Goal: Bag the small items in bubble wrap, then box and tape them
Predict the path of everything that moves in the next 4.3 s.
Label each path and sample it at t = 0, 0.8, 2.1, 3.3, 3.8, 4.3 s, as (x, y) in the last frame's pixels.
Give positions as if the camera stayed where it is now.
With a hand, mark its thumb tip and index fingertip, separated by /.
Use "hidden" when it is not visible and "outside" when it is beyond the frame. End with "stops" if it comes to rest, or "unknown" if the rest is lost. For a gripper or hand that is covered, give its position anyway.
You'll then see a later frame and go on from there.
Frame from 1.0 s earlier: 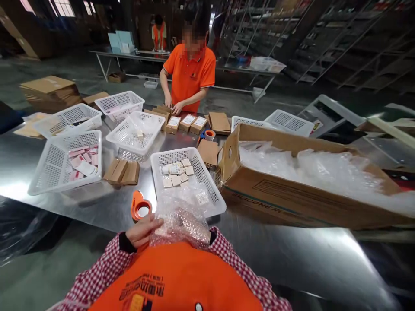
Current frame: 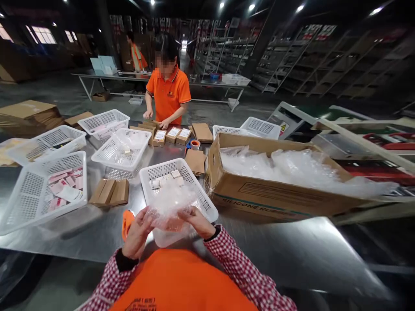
bubble wrap bag with small item inside: (170, 207) (173, 236) (172, 252) (177, 213) (172, 214) (172, 222)
left hand: (153, 217)/(154, 209) (152, 242)/(154, 228) (161, 258)/(158, 258) (175, 216)/(172, 206) (159, 205)/(158, 199) (163, 228)/(170, 213)
right hand: (178, 212)/(182, 218) (190, 225)/(188, 209) (197, 249)/(192, 253) (181, 213)/(179, 210) unknown

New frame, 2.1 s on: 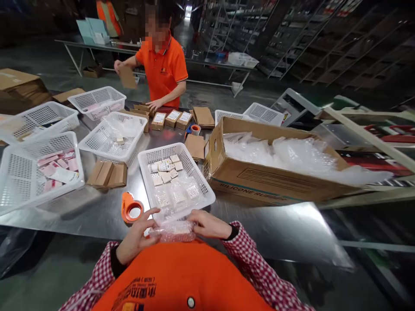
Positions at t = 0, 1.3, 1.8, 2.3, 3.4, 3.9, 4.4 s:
bubble wrap bag with small item inside: (172, 230) (177, 195) (172, 196) (171, 203) (176, 199) hidden hidden
clear bubble wrap bag: hidden hidden hidden hidden (279, 143) (246, 138) (192, 178)
left hand: (161, 235)/(158, 235) (175, 197)/(171, 188) (158, 187)/(157, 181) (162, 208)/(169, 195) (179, 181)/(178, 176) (229, 149)/(218, 141) (192, 157)/(190, 161)
right hand: (195, 227)/(190, 230) (180, 195)/(179, 192) unknown

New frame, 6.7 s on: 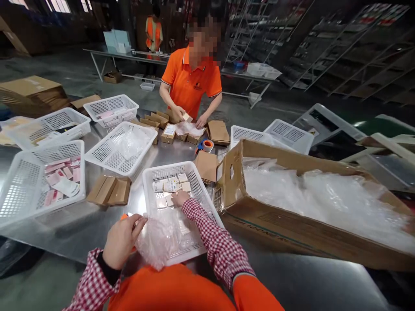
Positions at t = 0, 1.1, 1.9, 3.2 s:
clear bubble wrap bag: hidden (173, 262) (166, 264) (156, 218)
small cream product box: (171, 200) (163, 226) (151, 236) (127, 235)
right hand: (171, 194)/(174, 196) (166, 231)/(159, 228) (161, 243)/(157, 234) (205, 205)/(204, 204)

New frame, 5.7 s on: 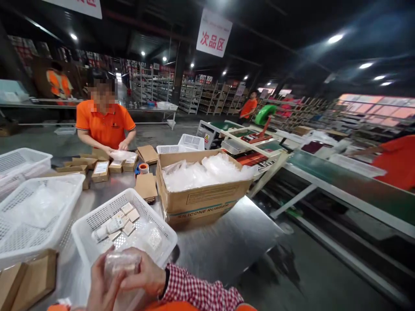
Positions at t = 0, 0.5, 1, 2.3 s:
clear bubble wrap bag: (123, 264) (184, 169) (174, 182) (130, 251)
clear bubble wrap bag: hidden (176, 176) (166, 171) (109, 281)
right hand: (117, 296)/(112, 267) (176, 170)/(178, 167) (170, 186)/(168, 176) (132, 255)/(122, 242)

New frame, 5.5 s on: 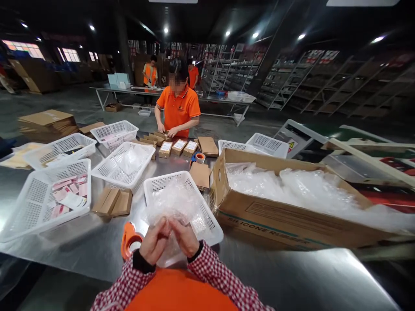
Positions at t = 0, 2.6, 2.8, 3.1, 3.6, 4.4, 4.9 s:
clear bubble wrap bag: (172, 212) (168, 239) stops
small cream box with printed label: hidden (165, 205) (166, 205) (163, 203) (164, 208) (162, 227) (161, 234)
right hand: (172, 219)/(169, 214) (200, 230)/(198, 227) (201, 230)/(199, 226) (196, 215)/(193, 217) (169, 209)/(166, 210) (169, 233)/(169, 220) (169, 242)/(168, 228)

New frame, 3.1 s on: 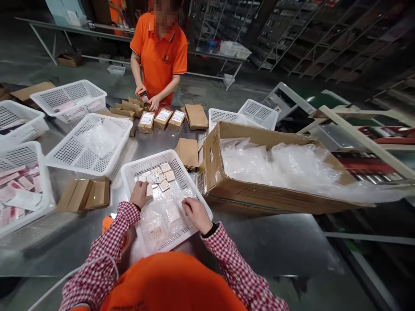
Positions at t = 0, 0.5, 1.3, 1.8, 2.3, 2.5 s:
small cream box with printed label: (148, 189) (146, 207) (144, 237) (142, 250) stops
left hand: (149, 195)/(150, 184) (146, 214)/(147, 195) (138, 236)/(147, 226) (138, 247)/(148, 237) stops
right hand: (185, 204)/(182, 205) (153, 209)/(149, 207) (153, 244)/(152, 228) (153, 257)/(150, 242) stops

